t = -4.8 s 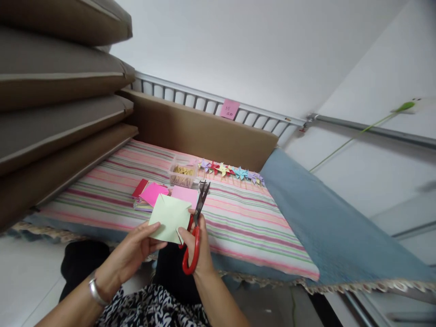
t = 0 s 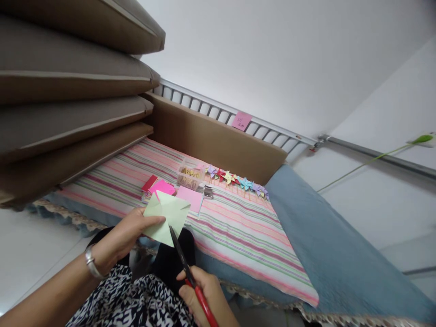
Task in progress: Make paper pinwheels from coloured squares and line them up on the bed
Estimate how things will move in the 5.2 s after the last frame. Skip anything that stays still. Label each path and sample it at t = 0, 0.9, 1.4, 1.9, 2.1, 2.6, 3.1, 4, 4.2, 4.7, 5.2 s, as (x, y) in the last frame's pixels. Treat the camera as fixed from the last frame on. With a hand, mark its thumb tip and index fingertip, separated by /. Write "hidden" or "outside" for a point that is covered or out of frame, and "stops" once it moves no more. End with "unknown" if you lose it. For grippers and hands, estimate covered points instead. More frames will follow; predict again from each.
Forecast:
light green paper square: (166, 217) (168, 218) (161, 216) (171, 240) (175, 228) (162, 220) (164, 223) (166, 225) (167, 226) (166, 225) (168, 247)
red-handled scissors: (190, 277) (190, 276) (210, 284) (203, 235) (205, 234) (195, 268) (191, 276) (192, 276) (192, 277) (191, 277) (217, 256)
left hand: (168, 217)/(170, 218) (170, 219)/(172, 219) (163, 217)/(165, 216) (172, 227)/(175, 226) (171, 219)/(175, 218) (167, 218)/(167, 217) (170, 220)/(170, 220) (170, 223)/(171, 221) (170, 223)/(172, 221) (169, 221)/(171, 219) (171, 244)/(176, 242)
right hand: (179, 287)/(176, 282) (178, 286)/(176, 283) (201, 296)/(196, 269) (188, 237)/(191, 222) (191, 229)/(197, 219) (185, 274)/(182, 260) (183, 288)/(178, 281) (181, 290)/(179, 282) (181, 290)/(179, 281) (183, 294)/(180, 283) (203, 261)/(204, 235)

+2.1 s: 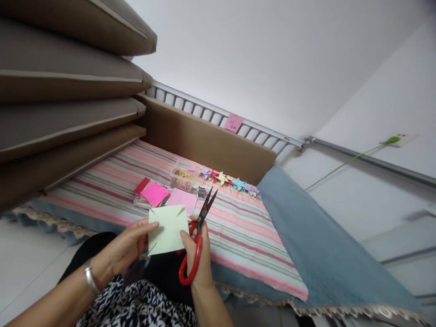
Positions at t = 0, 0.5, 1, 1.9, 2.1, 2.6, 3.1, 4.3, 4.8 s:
light green paper square: (168, 230) (154, 223) (156, 225) (158, 228) (159, 228) (158, 227) (160, 250) (155, 220) (158, 223)
red-handled scissors: (198, 234) (188, 269) (184, 278) (185, 278) (185, 279) (184, 279) (210, 256) (188, 272) (186, 278)
left hand: (163, 221)/(167, 220) (159, 220)/(160, 219) (162, 222)/(162, 222) (162, 225)/(164, 223) (162, 225)/(164, 223) (161, 223)/(163, 221) (163, 247)/(168, 244) (158, 219)/(158, 219) (162, 221)/(162, 222)
right hand: (184, 231)/(189, 220) (177, 276)/(175, 262) (175, 290)/(170, 284) (173, 292)/(171, 285) (173, 293)/(171, 284) (176, 297)/(173, 286) (196, 262)/(197, 236) (174, 279)/(174, 266) (175, 290)/(172, 282)

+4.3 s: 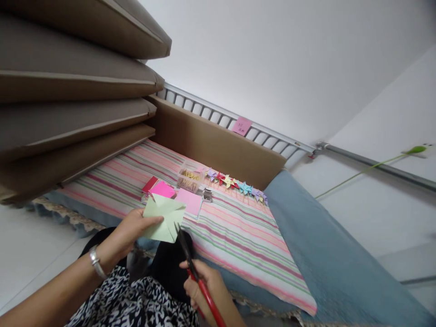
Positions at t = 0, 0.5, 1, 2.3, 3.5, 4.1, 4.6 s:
light green paper square: (164, 218) (168, 221) (169, 222) (172, 252) (164, 220) (167, 222) (167, 224)
red-handled scissors: (195, 272) (194, 278) (194, 276) (201, 244) (195, 277) (195, 282) (194, 282)
left hand: (168, 217)/(167, 217) (172, 220)/(171, 221) (171, 222)/(172, 223) (175, 252)/(181, 249) (168, 220)/(169, 218) (170, 223)/(172, 221) (171, 224)/(172, 222)
right hand: (181, 278)/(181, 265) (182, 288)/(179, 281) (180, 289)/(179, 282) (187, 248)/(188, 227) (184, 288)/(179, 278) (181, 291)/(178, 281) (181, 290)/(178, 282)

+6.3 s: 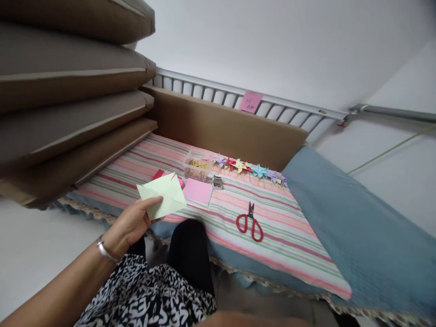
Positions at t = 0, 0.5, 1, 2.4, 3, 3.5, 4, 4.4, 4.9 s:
light green paper square: (163, 195) (162, 199) (172, 205) (174, 213) (167, 209) (168, 210) (171, 211) (171, 211) (169, 216)
left hand: (163, 198)/(167, 191) (166, 202)/(169, 195) (170, 212)/(174, 215) (162, 203)/(170, 200) (169, 209)/(170, 202) (169, 210)/(173, 201) (172, 212)/(177, 202) (169, 210)/(175, 202) (172, 216)/(173, 202)

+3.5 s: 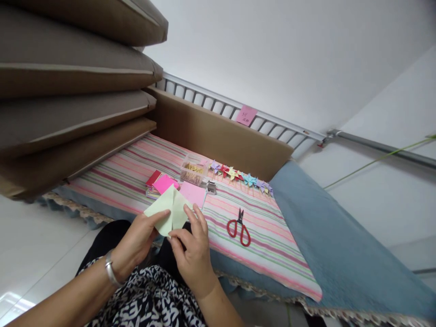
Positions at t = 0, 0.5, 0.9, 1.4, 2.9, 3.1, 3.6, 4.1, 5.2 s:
light green paper square: (171, 210) (175, 211) (175, 211) (172, 216) (170, 217) (172, 218) (172, 220) (172, 222) (177, 228)
left hand: (173, 210)/(175, 202) (176, 212)/(180, 203) (174, 210)/(179, 203) (176, 215)/(176, 203) (172, 215)/(172, 216) (174, 218)/(176, 216) (174, 220)/(175, 219) (174, 221)/(174, 220) (181, 235)/(182, 234)
right hand: (177, 235)/(169, 236) (179, 220)/(177, 221) (179, 217)/(178, 218) (188, 214)/(195, 198) (195, 237)/(187, 226) (192, 247)/(178, 235) (185, 245)/(178, 241) (188, 246)/(178, 243) (184, 234)/(179, 234)

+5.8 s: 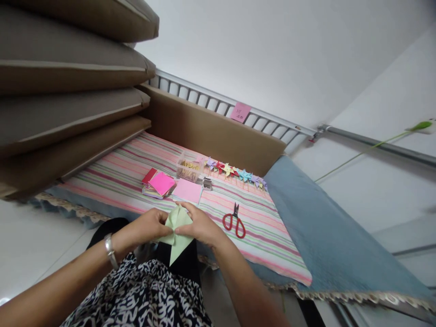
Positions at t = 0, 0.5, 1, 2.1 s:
light green paper square: (177, 231) (179, 220) (170, 214) (172, 217)
left hand: (172, 233)/(172, 231) (175, 211)/(178, 207) (171, 212)/(173, 210) (176, 218)/(177, 215)
right hand: (176, 232)/(174, 202) (178, 215)/(186, 193) (175, 212)/(186, 194) (179, 221)/(176, 223)

